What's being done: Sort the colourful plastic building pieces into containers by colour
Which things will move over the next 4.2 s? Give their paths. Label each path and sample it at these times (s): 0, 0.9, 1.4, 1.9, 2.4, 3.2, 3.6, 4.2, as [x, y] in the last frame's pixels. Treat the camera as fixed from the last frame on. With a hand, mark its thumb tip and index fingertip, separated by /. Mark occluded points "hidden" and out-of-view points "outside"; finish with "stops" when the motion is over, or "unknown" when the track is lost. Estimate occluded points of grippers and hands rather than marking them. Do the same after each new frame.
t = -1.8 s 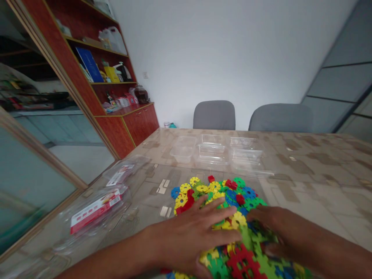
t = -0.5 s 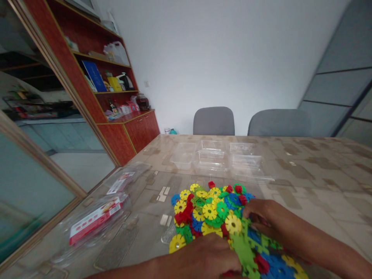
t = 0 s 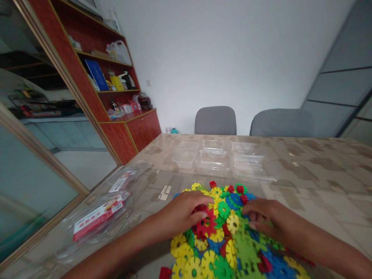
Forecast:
light green square building pieces: [247, 251] [247, 251] [245, 250] [238, 256] [242, 254] [234, 238] [211, 170] [207, 168]
left hand: [206, 215]/[216, 204] outside/[261, 270] outside outside/[233, 248] outside/[236, 254] [240, 263]/[238, 228] [212, 180]/[212, 164] [204, 162]/[208, 156]
right hand: [251, 226]/[244, 222] [269, 265]/[250, 230] [260, 238]/[247, 230] [256, 251]/[242, 235] [251, 249]/[243, 242] [232, 209]/[233, 213] [242, 194]/[236, 189] [253, 192]/[246, 195]

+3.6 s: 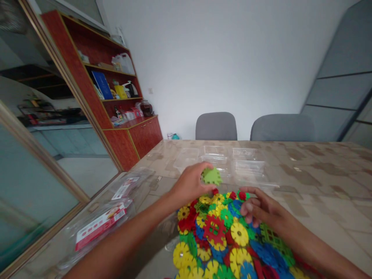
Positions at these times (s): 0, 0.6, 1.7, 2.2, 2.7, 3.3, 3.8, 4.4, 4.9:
red square window piece: [214, 229] [214, 229] [216, 231] [216, 233] [214, 216] [195, 217] [206, 214] [217, 233] [235, 233]
red square window piece: hidden hidden hidden [287, 238] [287, 238] [275, 225] [276, 216] [259, 235] [243, 234]
left hand: [214, 187]/[214, 171] [205, 168]/[209, 162] [218, 252]/[228, 225] [214, 254]/[229, 226] [212, 233]/[227, 205] [190, 235]/[201, 216] [208, 237]/[220, 207] [218, 257]/[228, 223] [242, 261]/[243, 217]
right hand: [244, 201]/[238, 196] [254, 198]/[248, 201] [273, 269]/[248, 225] [310, 252]/[280, 223] [286, 222]/[267, 213] [280, 238]/[261, 210] [270, 228]/[253, 210] [255, 227]/[243, 215] [243, 223]/[231, 205]

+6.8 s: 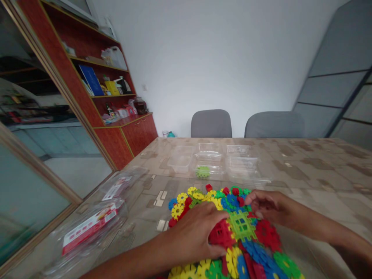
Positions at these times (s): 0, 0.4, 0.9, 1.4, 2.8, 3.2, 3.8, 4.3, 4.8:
red square window piece: [221, 234] [215, 222] [241, 164] [240, 175] stops
red square piece with diamond hole: [263, 229] [267, 215] [256, 165] [243, 173] stops
left hand: [227, 263]/[231, 219] [216, 237]/[224, 211] [241, 172]/[242, 164] [230, 166]/[236, 160] [181, 237]/[199, 205] outside/[203, 258] outside [201, 230]/[205, 226] outside/[215, 254]
right hand: [253, 213]/[247, 211] [263, 203]/[258, 201] [256, 159]/[257, 160] [253, 164]/[248, 162] [252, 227]/[237, 204] outside unknown

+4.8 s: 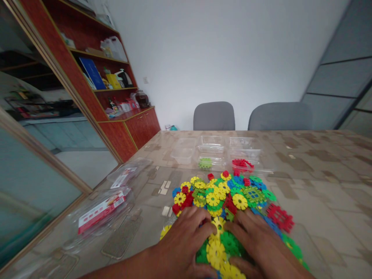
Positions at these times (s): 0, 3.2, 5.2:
bunch of yellow flower discs: [220, 257] [221, 259] [182, 153]
left hand: outside/[216, 237] outside/[206, 263] [192, 203]/[194, 205]
right hand: [236, 254]/[225, 235] [229, 256]/[230, 258] unknown

